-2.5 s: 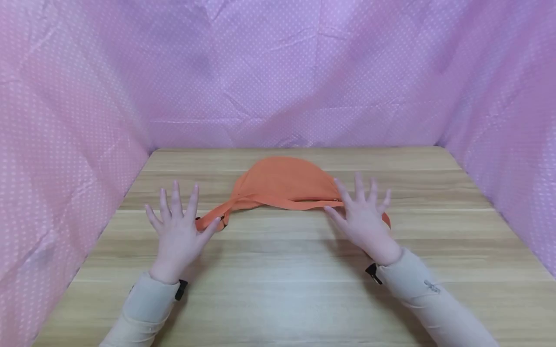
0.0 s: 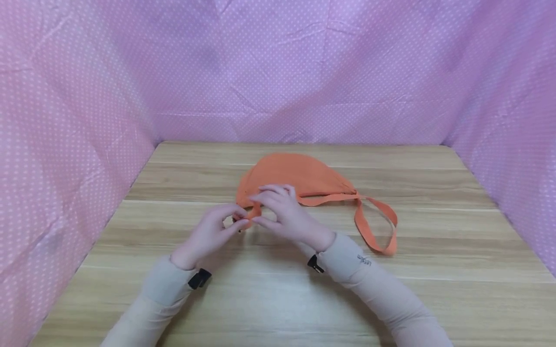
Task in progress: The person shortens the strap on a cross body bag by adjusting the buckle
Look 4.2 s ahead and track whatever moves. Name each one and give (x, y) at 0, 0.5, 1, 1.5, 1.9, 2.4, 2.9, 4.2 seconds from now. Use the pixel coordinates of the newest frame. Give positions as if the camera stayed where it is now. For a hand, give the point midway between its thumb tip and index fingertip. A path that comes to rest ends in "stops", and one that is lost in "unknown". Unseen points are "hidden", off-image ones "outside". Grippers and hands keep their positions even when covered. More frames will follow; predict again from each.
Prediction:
orange crossbody bag: (290, 177) (291, 178) (293, 177) (297, 177) (298, 178) stops
left hand: (247, 224) (257, 219) (254, 209) (258, 208) (263, 210) (263, 213) (266, 218) (266, 218)
right hand: (246, 212) (261, 219) (274, 203) (278, 199) (276, 209) (273, 213) (269, 217) (268, 211)

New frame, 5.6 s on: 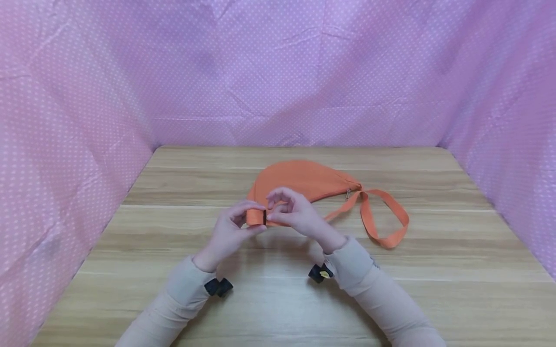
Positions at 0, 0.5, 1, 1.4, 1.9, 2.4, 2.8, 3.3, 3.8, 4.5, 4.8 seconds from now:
right hand: (265, 210) (276, 215) (276, 214) (271, 214) (266, 212) (267, 211) (276, 212) (269, 215) (273, 211) (281, 206) (280, 206)

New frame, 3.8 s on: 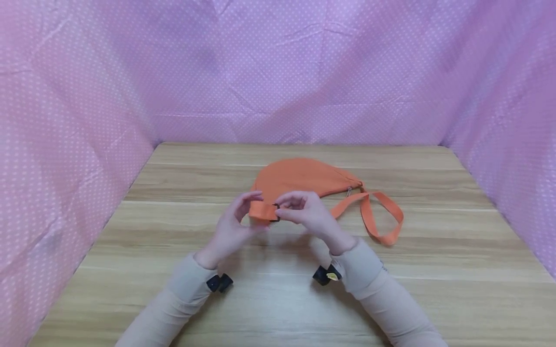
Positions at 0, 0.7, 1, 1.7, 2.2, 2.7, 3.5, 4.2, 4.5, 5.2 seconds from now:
left hand: (262, 212) (266, 211) (267, 212) (253, 219) (263, 221) (235, 220) (265, 213) (265, 215) (267, 217) (265, 220)
right hand: (273, 210) (281, 205) (281, 204) (279, 205) (275, 208) (285, 202) (268, 206) (273, 204) (279, 210) (273, 217)

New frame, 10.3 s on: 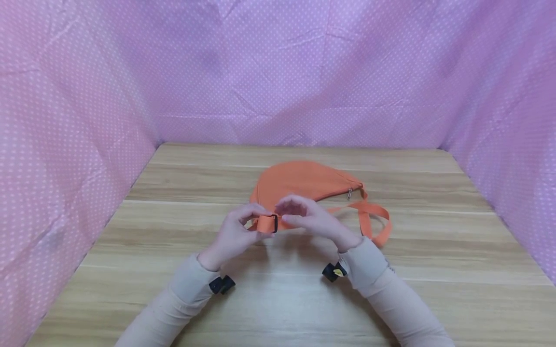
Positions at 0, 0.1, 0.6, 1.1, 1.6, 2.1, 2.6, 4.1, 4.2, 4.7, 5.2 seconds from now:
left hand: (272, 227) (271, 227) (271, 227) (271, 228) (270, 222) (260, 220) (260, 227) (271, 225) (268, 228) (257, 220) (279, 215)
right hand: (276, 215) (277, 215) (282, 218) (277, 218) (277, 216) (289, 207) (288, 208) (285, 208) (286, 209) (284, 211) (278, 206)

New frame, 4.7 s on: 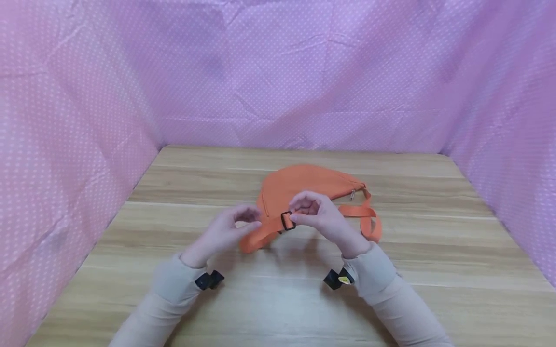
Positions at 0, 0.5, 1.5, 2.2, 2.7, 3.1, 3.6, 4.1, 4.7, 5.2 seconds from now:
left hand: (259, 222) (281, 217) (265, 227) (259, 227) (269, 227) (273, 229) (271, 227) (269, 222) (268, 226) (273, 230)
right hand: (286, 214) (280, 208) (278, 220) (273, 227) (270, 224) (276, 219) (287, 225) (282, 224) stops

